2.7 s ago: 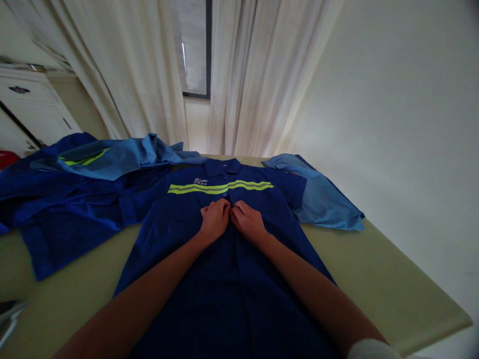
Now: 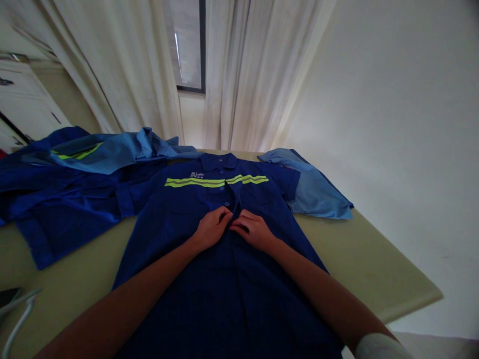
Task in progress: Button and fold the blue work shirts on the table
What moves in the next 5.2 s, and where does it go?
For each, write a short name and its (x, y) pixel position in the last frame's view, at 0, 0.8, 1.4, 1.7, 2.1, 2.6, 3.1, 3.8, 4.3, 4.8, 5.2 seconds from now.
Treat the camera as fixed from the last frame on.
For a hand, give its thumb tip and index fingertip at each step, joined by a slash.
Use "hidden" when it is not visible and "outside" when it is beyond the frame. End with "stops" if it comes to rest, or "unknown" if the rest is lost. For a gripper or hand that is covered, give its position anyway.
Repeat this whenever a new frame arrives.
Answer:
dark blue work shirt with yellow stripes: (231, 249) (231, 248) (223, 222) (226, 224) (229, 230) (227, 228) (228, 230) (228, 230) (227, 232) (228, 234) (226, 241)
left hand: (231, 214)/(231, 220) (233, 217)/(231, 222) (223, 196)/(225, 196) (226, 206)/(226, 203) (229, 225)/(230, 220) (228, 227)/(234, 233) (232, 225)/(236, 223) (233, 219)/(226, 226) (234, 219)/(232, 225) (237, 237)/(238, 239) (247, 253)/(241, 258)
right hand: (231, 228)/(232, 228) (232, 226)/(234, 228) (224, 208)/(225, 206) (229, 248)/(226, 232) (233, 240)/(239, 234) (231, 248)/(237, 239) (233, 240)/(235, 237) (233, 235)/(235, 240) (233, 228)/(238, 230) (240, 293)/(252, 278) (255, 270)/(262, 276)

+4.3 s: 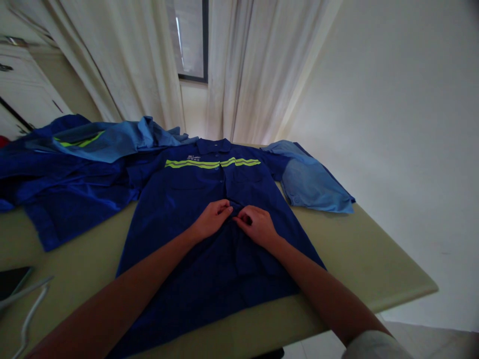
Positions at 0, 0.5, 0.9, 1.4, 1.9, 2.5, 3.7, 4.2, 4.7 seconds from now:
dark blue work shirt with yellow stripes: (228, 221) (228, 224) (226, 230) (228, 238) (226, 232) (224, 231) (224, 222) stops
left hand: (234, 209)/(232, 215) (237, 227)/(238, 229) (246, 242)/(241, 246) (243, 234)/(237, 245) (242, 232)/(235, 245) (242, 233)/(238, 245) (231, 255)/(230, 261) (228, 259)/(229, 261) (227, 252)/(225, 261)
right hand: (233, 219)/(238, 220) (239, 279)/(251, 265) (254, 257)/(261, 264) (238, 296)/(241, 258) (239, 285)/(241, 263) (239, 272)/(242, 265) (229, 250)/(239, 254) (232, 254)/(245, 256) (232, 248)/(240, 253)

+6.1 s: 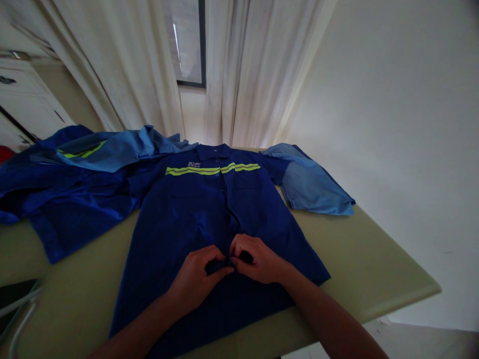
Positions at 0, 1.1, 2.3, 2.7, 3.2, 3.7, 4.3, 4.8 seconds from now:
dark blue work shirt with yellow stripes: (225, 227) (224, 226) (223, 224) (223, 224) (223, 225) (225, 228) (226, 246) (229, 250)
left hand: (231, 266)/(224, 269) (222, 259)/(230, 254) (221, 274)/(232, 271) (222, 265)/(225, 267) (220, 264)/(227, 266) (226, 260)/(231, 254) (231, 319)/(237, 274) (220, 205)/(223, 204)
right hand: (233, 262)/(239, 262) (234, 255)/(239, 257) (228, 260)/(234, 262) (230, 259)/(235, 259) (232, 256)/(238, 258) (294, 206)/(295, 217) outside/(302, 335) (227, 198)/(229, 194)

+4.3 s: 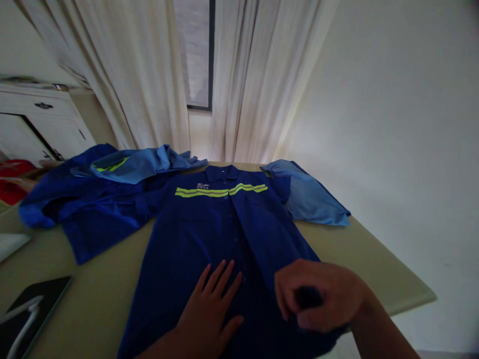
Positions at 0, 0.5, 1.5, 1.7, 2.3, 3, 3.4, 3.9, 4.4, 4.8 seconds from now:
left hand: (239, 319)/(244, 277) (227, 214)/(229, 214) (227, 206)/(230, 201) stops
right hand: (303, 324)/(301, 312) (232, 209)/(234, 204) (248, 186)/(247, 184) (234, 197)/(233, 195) (230, 208)/(231, 206) (235, 201)/(232, 200) (233, 203)/(231, 202) stops

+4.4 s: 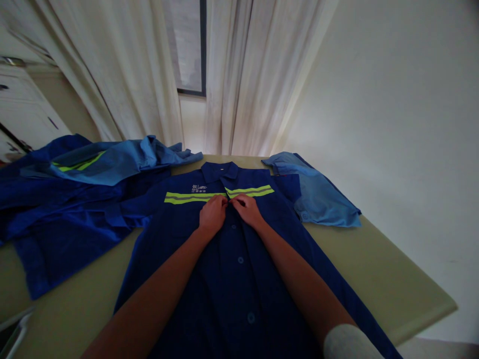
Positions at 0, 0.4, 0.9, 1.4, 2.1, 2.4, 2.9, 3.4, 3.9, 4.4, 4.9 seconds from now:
left hand: (224, 205)/(226, 204) (224, 204)/(227, 203) (225, 206)/(227, 203) (225, 202)/(225, 205) (228, 204)/(228, 194) (228, 206)/(229, 203) (226, 198)/(226, 198) (226, 207)/(225, 208) (227, 216)/(228, 215) stops
right hand: (233, 202)/(229, 204) (231, 205)/(230, 203) (230, 206)/(229, 206) (228, 206)/(228, 206) (231, 201)/(232, 201) (231, 202)/(231, 203) (235, 206)/(233, 199) (234, 214)/(237, 209) (235, 212)/(234, 213) (234, 217)/(231, 211) (239, 214)/(239, 214)

